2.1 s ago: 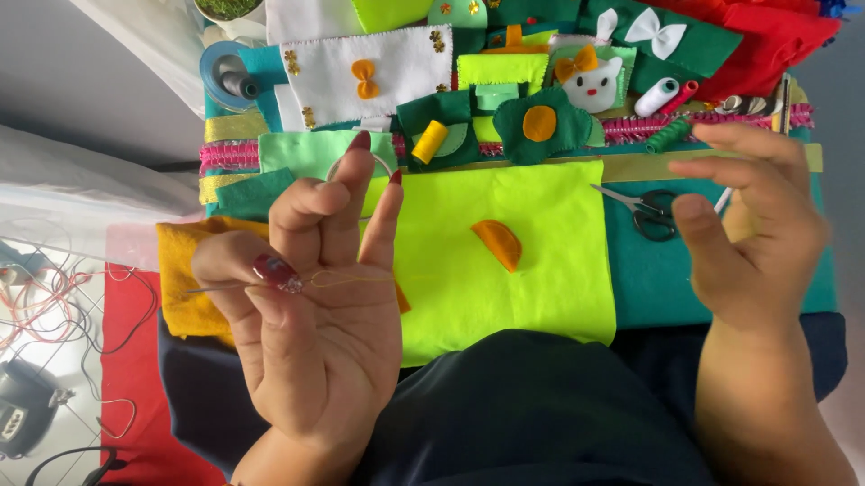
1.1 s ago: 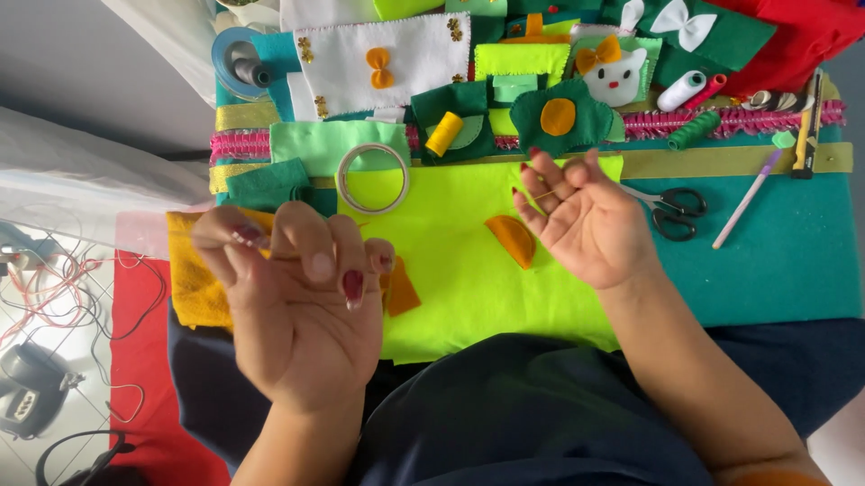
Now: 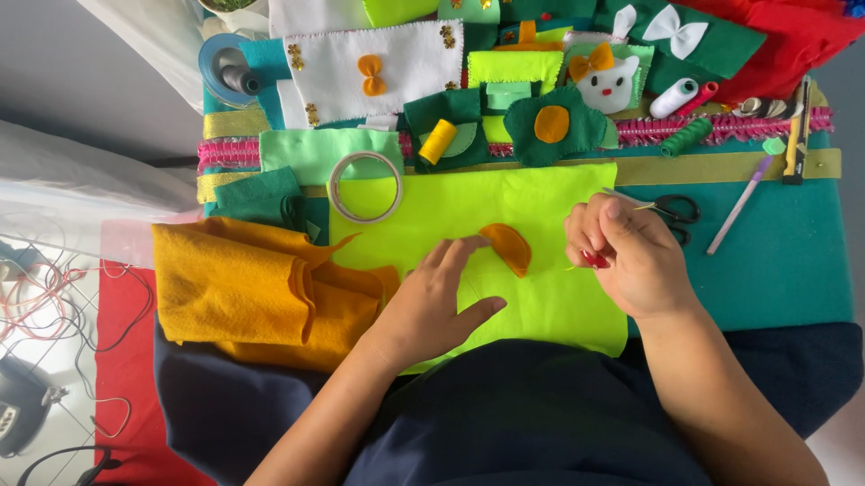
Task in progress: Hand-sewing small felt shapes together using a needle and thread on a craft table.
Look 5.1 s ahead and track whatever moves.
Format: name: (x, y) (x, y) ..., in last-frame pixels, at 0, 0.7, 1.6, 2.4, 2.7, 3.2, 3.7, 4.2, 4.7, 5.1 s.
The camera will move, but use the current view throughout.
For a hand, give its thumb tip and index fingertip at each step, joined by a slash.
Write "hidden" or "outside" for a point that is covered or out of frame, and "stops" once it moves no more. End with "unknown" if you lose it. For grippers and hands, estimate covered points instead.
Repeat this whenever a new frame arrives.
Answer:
yellow thread strand: (635, 212) (545, 269) (539, 279) (524, 267) (531, 267) (540, 274) (533, 275) (542, 278) (543, 280) (492, 261)
left hand: (500, 303)/(486, 240) (535, 270)/(550, 272) (534, 286)/(542, 285) (525, 268)/(526, 260) (529, 271)/(529, 268) (537, 282)/(537, 282) (535, 281)/(534, 283) (537, 287)/(538, 287) (541, 288)/(539, 290) (490, 243)/(495, 237)
right hand: (614, 202)/(602, 249) (628, 200)/(658, 159) (529, 265)/(519, 259) (514, 286)/(530, 266) (537, 270)/(536, 266) (542, 265)/(542, 269) (533, 269)/(536, 275) (544, 264)/(544, 274) (544, 259)/(534, 250) (508, 335)/(494, 270)

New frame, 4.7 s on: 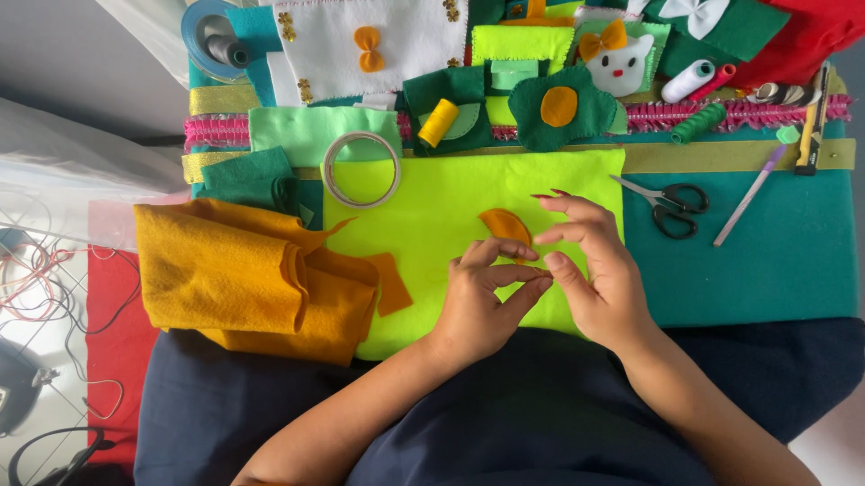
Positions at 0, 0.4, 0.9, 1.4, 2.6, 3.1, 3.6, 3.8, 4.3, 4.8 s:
yellow thread strand: (547, 271) (496, 252) (339, 187) (332, 197) (557, 260) (554, 264) (559, 261) (554, 274) (542, 265) (545, 264)
left hand: (545, 279)/(542, 281) (495, 232)/(500, 226) (239, 156)/(246, 148) (312, 161)/(313, 170) (546, 273)/(552, 282) (552, 270)/(569, 276) (552, 276)/(566, 285) (550, 282)/(559, 292) (537, 261)/(559, 273) (518, 253)/(518, 283)
right hand: (549, 250)/(539, 241) (509, 328)/(496, 261) (596, 273)/(576, 268) (619, 264)/(612, 256) (553, 268)/(540, 256) (599, 247)/(579, 228) (566, 258)/(554, 255) (558, 266)/(551, 258) (544, 269)/(542, 262) (563, 257)/(565, 255)

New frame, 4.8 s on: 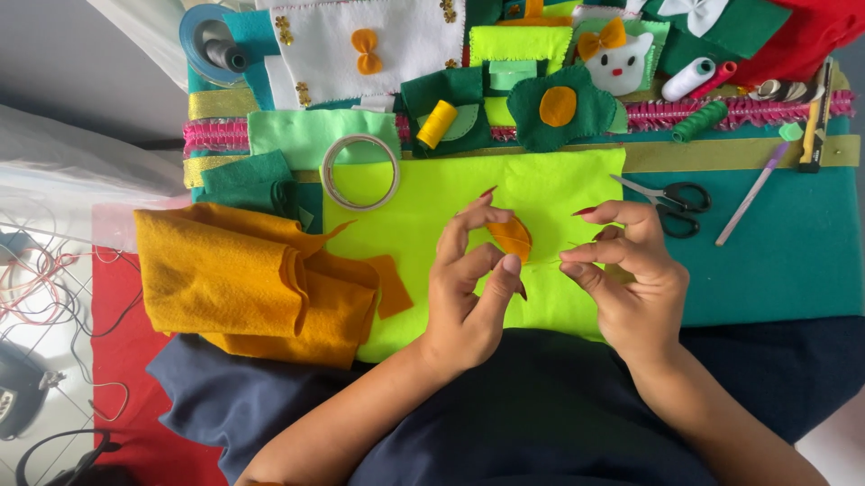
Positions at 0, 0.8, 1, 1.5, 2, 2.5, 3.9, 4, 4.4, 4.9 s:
yellow thread strand: (541, 266) (554, 278) (565, 299) (576, 312) (586, 314) (580, 314) (524, 286) (516, 285) (501, 288) (485, 285)
left hand: (512, 255)/(514, 285) (556, 284)/(560, 287) (561, 303)/(561, 304) (561, 315)/(561, 315) (553, 296)/(568, 313) (584, 317)/(562, 303) (516, 264)/(523, 268) (504, 256)/(508, 258) (486, 246)/(496, 262) (441, 212)/(457, 233)
right hand: (559, 258)/(561, 256) (561, 300)/(568, 296) (568, 313)/(577, 304) (576, 315)/(582, 296) (603, 307)/(592, 307) (594, 315)/(579, 324) (534, 318)/(519, 330) (530, 326)/(515, 333) (510, 334)/(500, 343) (532, 300)/(522, 318)

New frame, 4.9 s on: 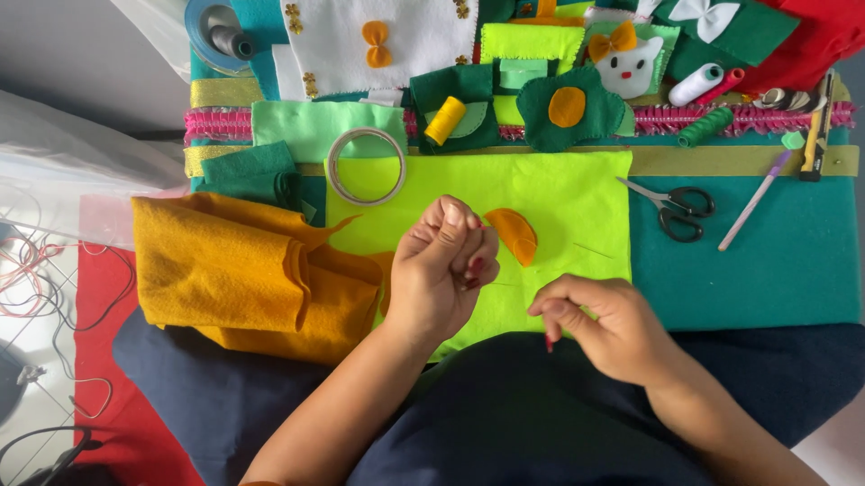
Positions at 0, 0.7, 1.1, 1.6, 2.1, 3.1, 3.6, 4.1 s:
black-handled scissors: (670, 205) (670, 205) (670, 203) (658, 235) (630, 282) (621, 282) (621, 281) (667, 256)
yellow thread strand: (496, 282) (534, 238) (540, 243) (555, 255) (566, 260) (551, 261) hidden hidden
left hand: (454, 206)/(469, 228) (536, 244)/(552, 258) (534, 261)/(545, 283) (543, 260)/(558, 263) (546, 265)/(553, 265) (529, 249)/(539, 259) stops
right hand: (542, 298)/(531, 317) (546, 298)/(541, 283) (682, 223)/(694, 197) (656, 258)/(668, 226) (648, 325)/(652, 273) (654, 324)/(657, 275) (653, 322)/(655, 276) (686, 292)/(699, 255)

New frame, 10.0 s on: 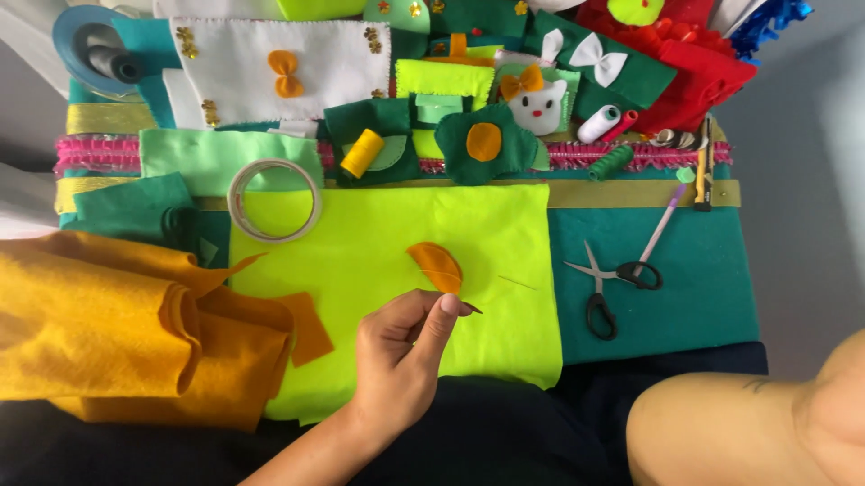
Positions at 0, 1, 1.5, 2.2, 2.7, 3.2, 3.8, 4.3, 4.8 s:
sewing needle: (518, 282) (518, 282) (518, 282) hidden hidden hidden (473, 316) (501, 283) (466, 309)
yellow thread strand: (446, 279) (432, 284) (495, 290) (576, 298) (622, 323) (670, 350) hidden hidden hidden
orange felt half-circle stack: (437, 266) (437, 266) (437, 266) (437, 266) (437, 266) (436, 272) (455, 298) (433, 321) (431, 336)
left hand: (452, 302)/(468, 314) (423, 298)/(444, 310) (407, 423)/(421, 445) (317, 410)/(363, 390) (370, 350)/(378, 347) (429, 281)/(406, 233) (443, 294)/(436, 268) (434, 300)/(438, 262) (443, 313)/(452, 266)
right hand: outside (609, 274)/(592, 266) (475, 350)/(413, 327) (714, 204)/(692, 254) unknown

